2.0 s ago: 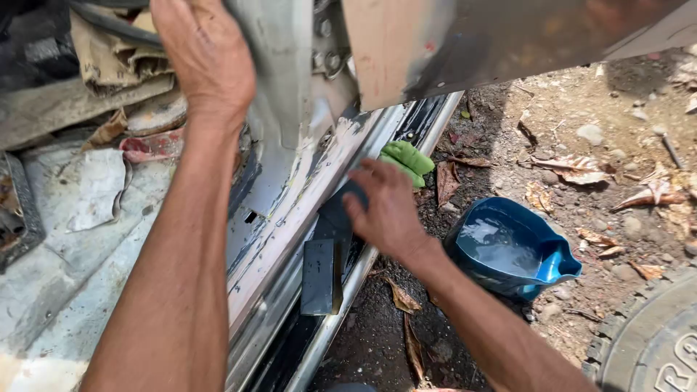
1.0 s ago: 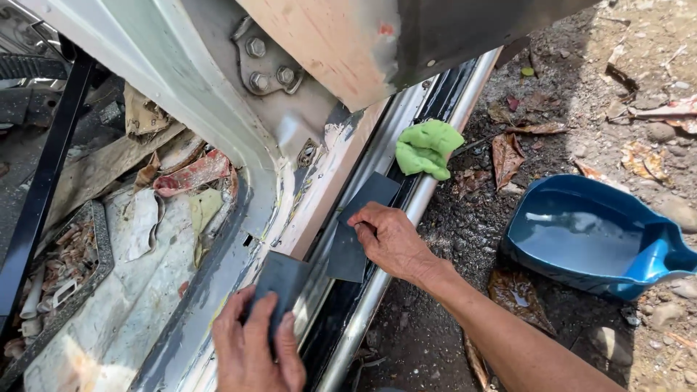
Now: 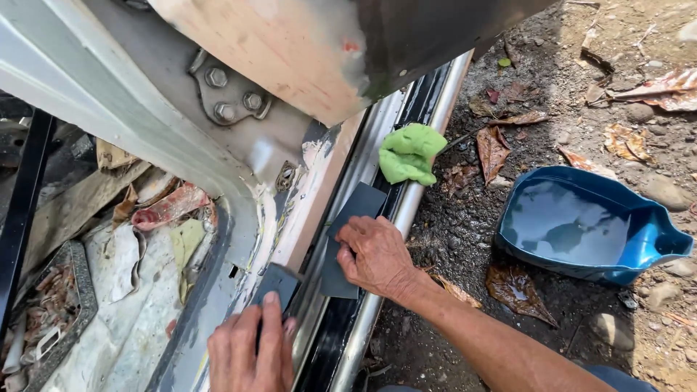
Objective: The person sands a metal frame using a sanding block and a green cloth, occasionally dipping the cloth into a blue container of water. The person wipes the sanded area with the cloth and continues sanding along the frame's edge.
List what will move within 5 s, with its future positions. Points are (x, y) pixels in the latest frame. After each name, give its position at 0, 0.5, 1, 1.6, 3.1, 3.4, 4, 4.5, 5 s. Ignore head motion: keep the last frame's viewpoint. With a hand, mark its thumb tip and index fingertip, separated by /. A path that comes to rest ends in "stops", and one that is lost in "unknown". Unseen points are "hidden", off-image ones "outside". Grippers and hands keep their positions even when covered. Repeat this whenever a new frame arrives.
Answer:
dark grey sandpaper-wrapped sanding block: (273, 296) (257, 315) (274, 284) (276, 272) (229, 381) (266, 286) (286, 230) (325, 232) (311, 207)
left hand: (292, 322)/(276, 299) (281, 330)/(238, 307) (280, 300)/(258, 273) (281, 281)/(262, 255) outside/(210, 370) (280, 292)/(257, 264) (297, 242)/(266, 215) (262, 283)/(259, 253) (268, 185)/(198, 165)
right hand: (344, 247)/(342, 242) (342, 250)/(339, 245) (343, 251)/(339, 246) (343, 250)/(341, 245) (338, 248)/(335, 244) (339, 251)/(335, 247) (349, 238)/(334, 233) (329, 221)/(329, 203) (310, 196)/(333, 178)

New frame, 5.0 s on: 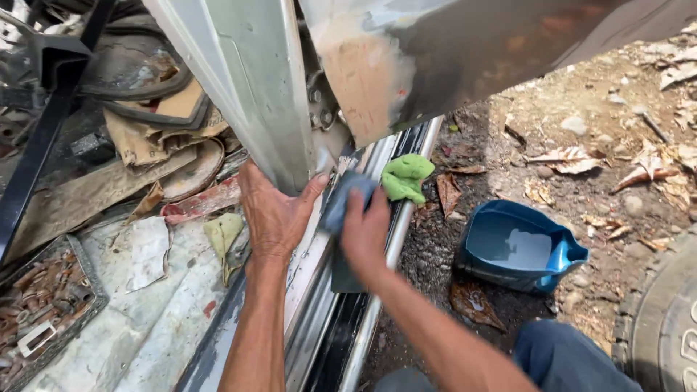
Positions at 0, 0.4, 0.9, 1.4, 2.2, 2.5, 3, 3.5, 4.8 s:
dark grey sandpaper-wrapped sanding block: (348, 203) (360, 173) (331, 235) (343, 204) (338, 211) (313, 260) (347, 193) (372, 184) (355, 181)
right hand: (351, 193)/(363, 184) (358, 159)/(368, 153) (334, 220)/(346, 215) (343, 192)/(360, 187) (336, 197)/(353, 195) (312, 243)/(329, 232) (352, 179)/(362, 172) (366, 170)/(389, 167) (362, 173)/(359, 153)

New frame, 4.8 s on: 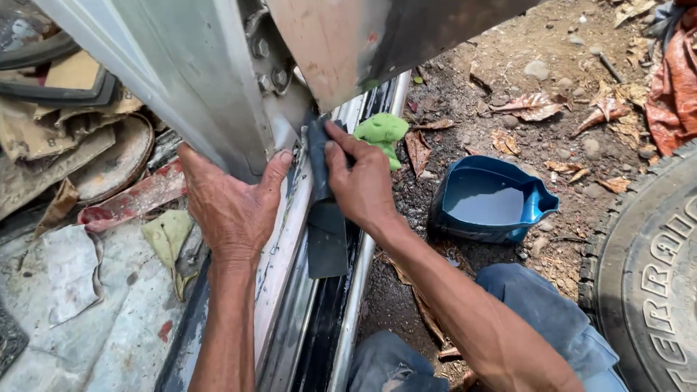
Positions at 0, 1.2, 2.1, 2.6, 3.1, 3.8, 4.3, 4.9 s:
dark grey sandpaper-wrapped sanding block: (323, 159) (315, 171) (311, 181) (304, 196) (319, 155) (318, 152) (330, 159) (326, 172)
left hand: (287, 150)/(191, 140) (287, 153)/(183, 141) (287, 154)/(183, 142) (289, 148)/(180, 140) (289, 154)/(208, 146) (289, 151)/(185, 140) (290, 155)/(192, 142) (288, 154)/(189, 144)
right hand: (330, 149)/(324, 124) (322, 163)/(331, 141) (316, 170)/(319, 150) (312, 187)/(311, 168) (325, 143)/(326, 126) (322, 142)/(320, 127) (336, 146)/(354, 143) (321, 172)/(343, 149)

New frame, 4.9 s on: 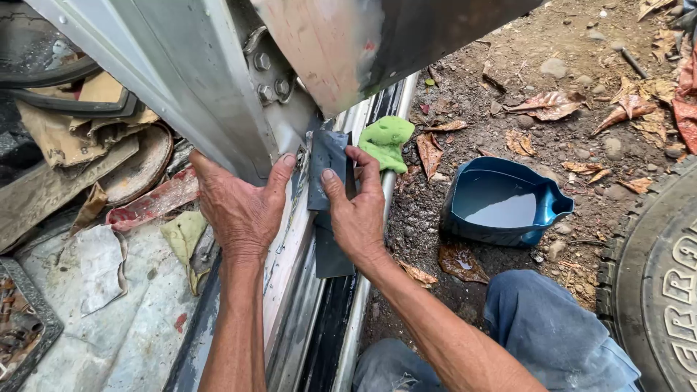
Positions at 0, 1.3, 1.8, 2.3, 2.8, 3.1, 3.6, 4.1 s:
dark grey sandpaper-wrapped sanding block: (329, 171) (308, 208) (321, 154) (306, 207) (314, 168) (316, 167) (312, 184) (328, 188)
left hand: (293, 154)/(201, 148) (288, 156)/(215, 148) stops
right hand: (324, 171)/(345, 149) (304, 227)/(326, 190) (313, 171)/(339, 134) (301, 226)/(325, 187) (312, 190)/(332, 150) (312, 186)/(334, 149) (309, 200)/(330, 165) (326, 203)/(343, 162)

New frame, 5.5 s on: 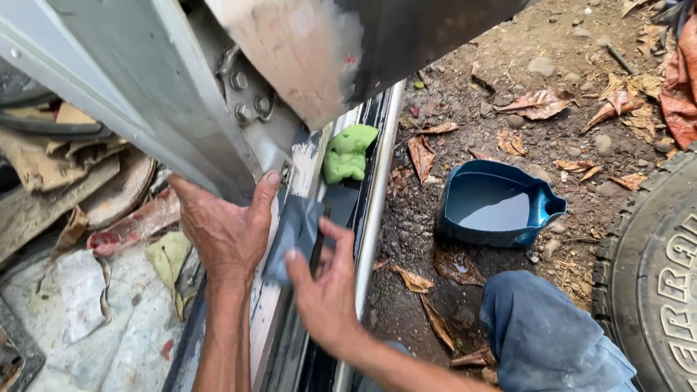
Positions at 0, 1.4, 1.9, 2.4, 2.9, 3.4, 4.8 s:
dark grey sandpaper-wrapped sanding block: (295, 240) (311, 169) (300, 218) (310, 181) (308, 183) (294, 226) (294, 228)
right hand: (290, 257)/(317, 221) (307, 187)/(326, 149) (298, 238)/(318, 198) (304, 199)/(326, 167) (305, 200)/(322, 168) (292, 248)/(315, 207) (291, 242)/(314, 209)

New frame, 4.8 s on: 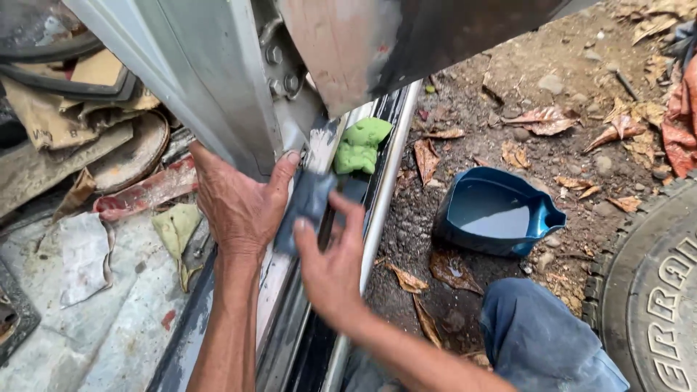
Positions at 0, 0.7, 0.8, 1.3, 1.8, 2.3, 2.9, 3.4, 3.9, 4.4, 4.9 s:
dark grey sandpaper-wrapped sanding block: (305, 212) (406, 192) (459, 186) (475, 208) (439, 181) (305, 193) (296, 220) (316, 162) (302, 200) (308, 189) (320, 159)
left hand: (293, 150)/(220, 145) (292, 152)/(201, 136) (290, 152)/(197, 138) (301, 151)/(193, 131) (289, 147)/(192, 132) (287, 150)/(210, 135) (288, 151)/(215, 134) (287, 151)/(215, 140) (285, 150)/(199, 133) (286, 148)/(203, 134) (290, 150)/(209, 135)
right hand: (300, 227)/(326, 195) (414, 203)/(418, 170) (460, 194)/(454, 166) (473, 214)/(477, 211) (432, 183)/(434, 166) (296, 199)/(322, 171) (282, 231)/(314, 193) (309, 170)/(343, 143) (299, 208)/(329, 176) (299, 199)/(331, 167) (315, 166)/(346, 138)

